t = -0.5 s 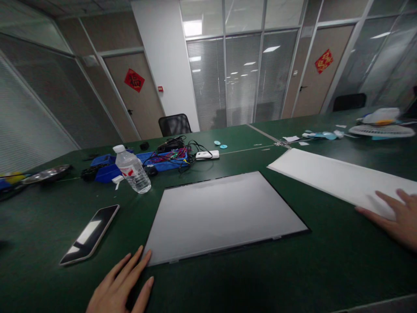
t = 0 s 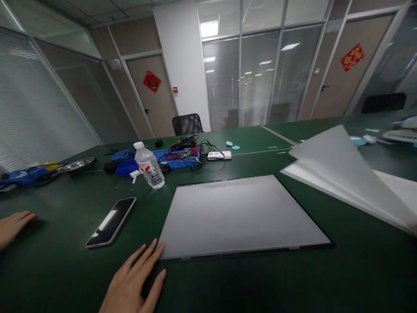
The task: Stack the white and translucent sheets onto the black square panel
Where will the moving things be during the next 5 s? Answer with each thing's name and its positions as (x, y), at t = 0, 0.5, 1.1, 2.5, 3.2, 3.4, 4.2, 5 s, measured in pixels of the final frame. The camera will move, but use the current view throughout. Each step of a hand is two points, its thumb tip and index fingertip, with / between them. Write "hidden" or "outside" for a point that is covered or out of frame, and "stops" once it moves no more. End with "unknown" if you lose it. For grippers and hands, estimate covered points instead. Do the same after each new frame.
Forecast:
translucent sheet: (330, 195) (291, 204) (245, 216) (240, 217) (234, 214) (236, 214) (234, 214) (231, 215)
left hand: (160, 272)/(163, 245) (157, 270)/(160, 243) (159, 271)/(162, 246) (162, 271)/(163, 244) (161, 272)/(163, 246) (162, 271)/(163, 245) (156, 270)/(155, 250) (156, 271)/(157, 253)

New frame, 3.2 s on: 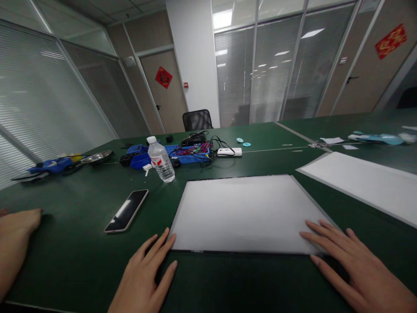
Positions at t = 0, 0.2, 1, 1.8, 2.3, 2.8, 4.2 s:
translucent sheet: (366, 183) (366, 183) (366, 183) (366, 183) (338, 182) (319, 182) (244, 214)
left hand: (171, 262)/(174, 238) (172, 261)/(173, 237) (167, 260)/(166, 241) (167, 261)/(168, 244) (166, 263)/(167, 244) (166, 263)/(167, 243) (168, 264)/(171, 242)

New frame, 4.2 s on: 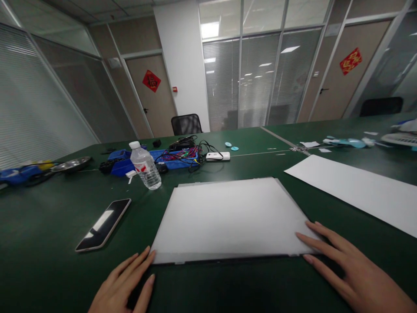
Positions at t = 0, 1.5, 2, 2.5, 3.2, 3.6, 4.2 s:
white sheet: (358, 189) (358, 189) (302, 205) (269, 214) (234, 221) (230, 223) (230, 218)

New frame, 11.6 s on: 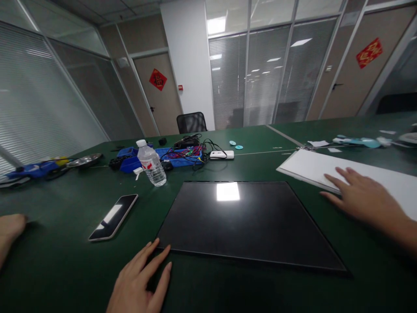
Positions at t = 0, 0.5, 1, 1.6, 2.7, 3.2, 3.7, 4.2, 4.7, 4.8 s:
translucent sheet: hidden (383, 188) (383, 188) (383, 188) (383, 188) (413, 193) (393, 202) (337, 230) (266, 228) (259, 226)
white sheet: (358, 178) (365, 173) (344, 187) (253, 226) (241, 219) (238, 218) stops
left hand: (166, 267)/(169, 250) (168, 269)/(170, 252) (174, 273)/(176, 255) (173, 274)/(173, 254) (169, 262)/(169, 251) (166, 264)/(166, 249) (166, 266)/(167, 251) (167, 266)/(168, 250) (165, 266)/(166, 250) (165, 265)/(164, 247)
right hand: (322, 190)/(325, 178) (359, 191)/(363, 189) (333, 197)/(331, 192) (263, 272)/(235, 259) (316, 229)/(304, 209) (357, 187)/(360, 188) unknown

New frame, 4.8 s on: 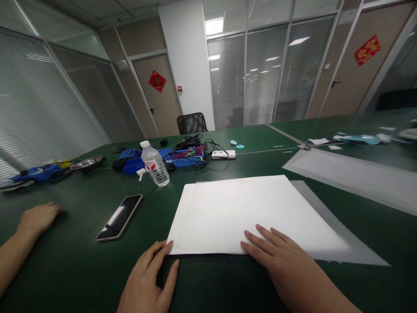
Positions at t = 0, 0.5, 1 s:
translucent sheet: (267, 217) (251, 219) (240, 218)
right hand: (276, 263)/(239, 246) (261, 261)/(231, 236) (301, 258)/(287, 226)

